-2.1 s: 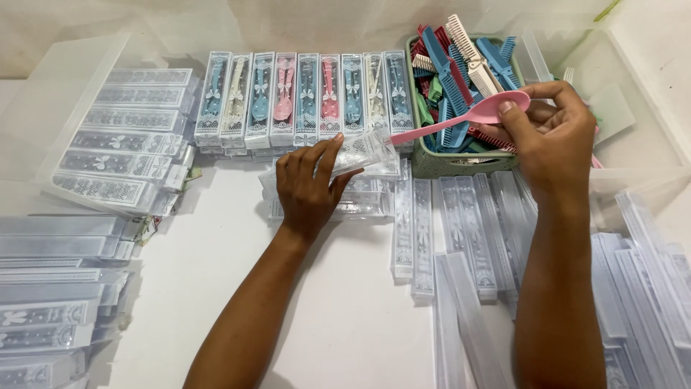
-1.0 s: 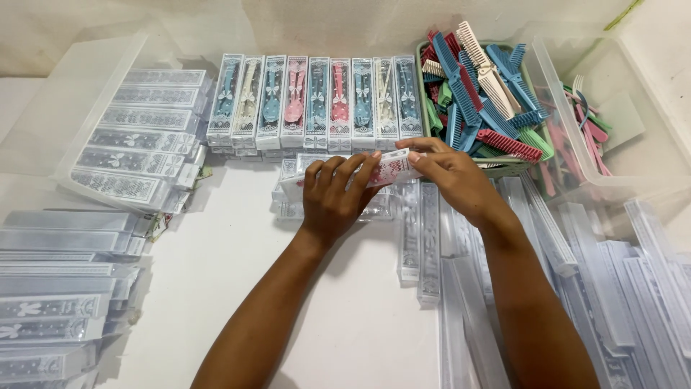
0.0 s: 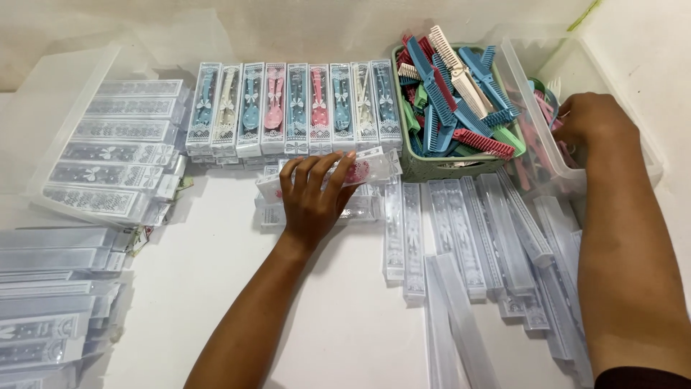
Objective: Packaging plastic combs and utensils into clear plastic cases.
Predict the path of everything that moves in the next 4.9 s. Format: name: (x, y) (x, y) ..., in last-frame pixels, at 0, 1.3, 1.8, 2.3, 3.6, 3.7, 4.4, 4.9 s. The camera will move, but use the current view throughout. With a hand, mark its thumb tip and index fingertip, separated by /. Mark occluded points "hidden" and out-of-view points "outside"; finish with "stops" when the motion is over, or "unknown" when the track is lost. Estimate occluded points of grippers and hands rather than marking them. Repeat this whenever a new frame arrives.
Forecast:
right hand: (557, 143)/(561, 118) (543, 114)/(549, 87) (532, 126)/(527, 105) (539, 126)/(545, 110) (528, 115)/(527, 90) (519, 132)/(522, 100) (523, 113)/(531, 97) (529, 128)/(529, 106)

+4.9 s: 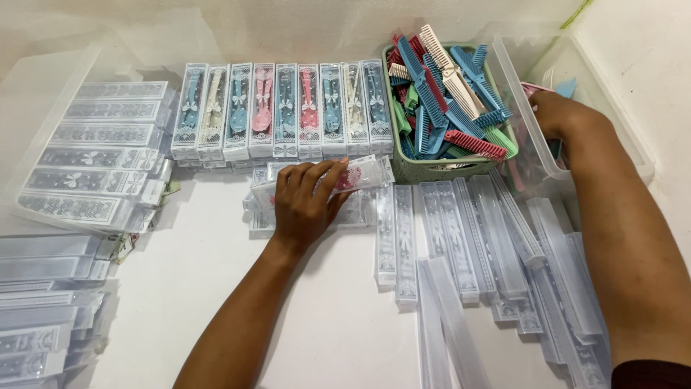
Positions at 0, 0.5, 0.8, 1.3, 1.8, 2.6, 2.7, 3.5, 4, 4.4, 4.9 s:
second pink plastic spoon: hidden hidden hidden hidden hidden hidden hidden hidden (563, 78) (527, 99) hidden
right hand: (518, 127)/(517, 105) (537, 115)/(547, 97) (524, 100)/(535, 80) (562, 75)/(563, 62) (533, 108)/(530, 98) (531, 99)/(544, 98) (532, 95)/(547, 94) (522, 129)/(525, 118) (562, 68)/(555, 69) (539, 122)/(559, 130) (534, 101)/(566, 79)

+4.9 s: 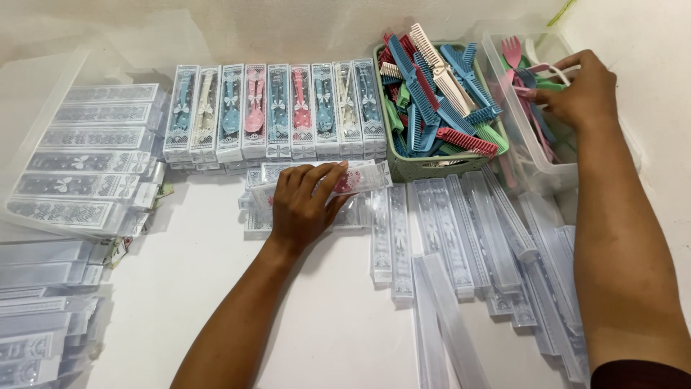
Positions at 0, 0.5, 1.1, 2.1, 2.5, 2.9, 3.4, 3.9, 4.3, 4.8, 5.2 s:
clear patterned plastic case: (321, 186) (320, 186) (321, 185) (322, 188) (323, 190) (317, 187) (308, 178) (315, 181) (318, 181) (322, 185) (313, 175)
pink plastic spoon: (316, 190) (316, 191) (316, 188) (317, 193) (318, 193) (313, 190) (301, 184) (308, 186) (309, 186) (315, 188) (306, 181)
pink plastic fork: hidden hidden hidden (534, 105) (529, 98) (509, 67) (412, 135) (392, 159) (347, 180) (330, 183) (310, 180)
left hand: (353, 191)/(343, 162) (352, 192)/(343, 163) (352, 190)/(342, 162) (354, 196)/(346, 167) (355, 196)/(348, 168) (350, 192)/(341, 165) (334, 179)/(320, 154) (344, 183)/(329, 158) (349, 184)/(334, 158) (360, 189)/(352, 161) (342, 178)/(331, 153)
right hand: (526, 98)/(557, 76) (539, 113)/(545, 99) (508, 87)/(508, 72) (532, 77)/(531, 69) (527, 70)/(533, 69) (578, 45)/(578, 41) (464, 114)/(467, 115) (442, 134)/(449, 131) (398, 164)/(404, 162) (379, 169)/(378, 158) (385, 167)/(393, 147)

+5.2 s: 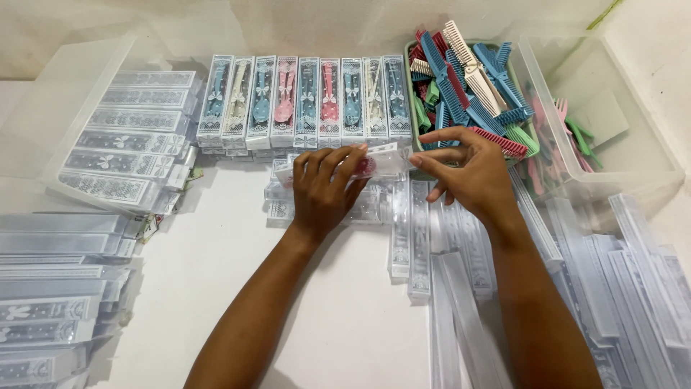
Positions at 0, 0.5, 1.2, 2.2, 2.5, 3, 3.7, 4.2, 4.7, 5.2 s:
clear patterned plastic case: (341, 166) (362, 164) (353, 172) stops
pink plastic spoon: (334, 172) (354, 167) (348, 176) stops
pink plastic fork: (338, 171) (359, 166) hidden hidden hidden hidden hidden hidden hidden hidden
second pink plastic spoon: hidden hidden hidden hidden hidden hidden hidden hidden (604, 83) (576, 108)
left hand: (369, 171)/(361, 145) (376, 178)/(366, 149) (377, 177)/(369, 152) (381, 186)/(372, 158) stops
right hand: (414, 163)/(423, 143) (424, 164)/(421, 145) (576, 96)/(579, 101) (566, 146)/(570, 133) (564, 132)/(577, 124) (560, 141)/(567, 138) (581, 103)/(608, 83) (584, 145)/(565, 131) (588, 98)/(606, 93) (564, 121)/(574, 115)

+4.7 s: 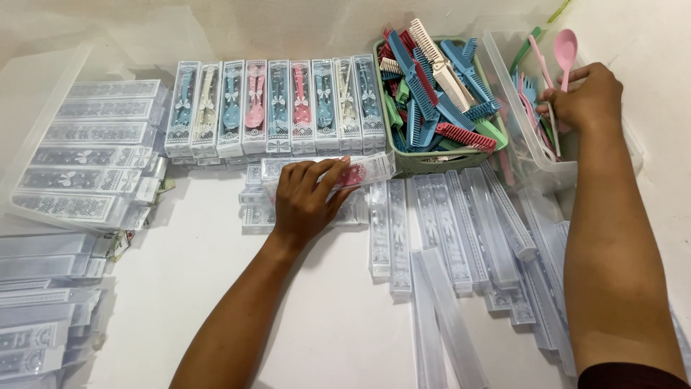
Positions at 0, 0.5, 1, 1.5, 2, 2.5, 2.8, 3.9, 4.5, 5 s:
pink plastic chopstick: hidden hidden (539, 114) (585, 57) (518, 89) (472, 129) (476, 131) (448, 145) (454, 143) (411, 153)
second pink plastic spoon: (565, 73) (541, 99) hidden hidden hidden hidden hidden hidden hidden hidden
right hand: (552, 88)/(567, 83) (531, 112)/(539, 105) (530, 94)/(537, 112) (545, 99)/(575, 55) (488, 91)/(512, 70) (452, 132)/(544, 99) (464, 125)/(556, 100) (476, 127)/(493, 108) (482, 128)/(494, 111) (443, 140)/(451, 123)

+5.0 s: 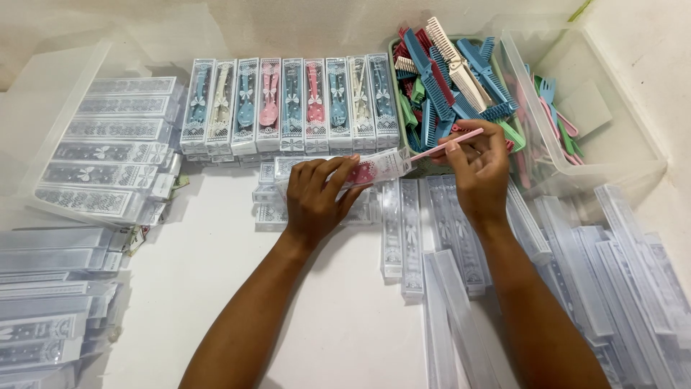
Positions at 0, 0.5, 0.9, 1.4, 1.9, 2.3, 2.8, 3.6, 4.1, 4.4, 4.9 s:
pink plastic chopstick: (423, 155) (394, 165) (352, 173) hidden hidden hidden hidden hidden hidden hidden hidden
right hand: (456, 141)/(465, 124) (446, 147)/(458, 135) (420, 167)/(415, 163) (430, 157)/(407, 168) (520, 92)/(490, 102) (553, 95)/(550, 103) (547, 136)/(551, 131) (574, 61)/(582, 66) (523, 116)/(520, 108) (553, 66)/(547, 68) (541, 100)/(548, 90)

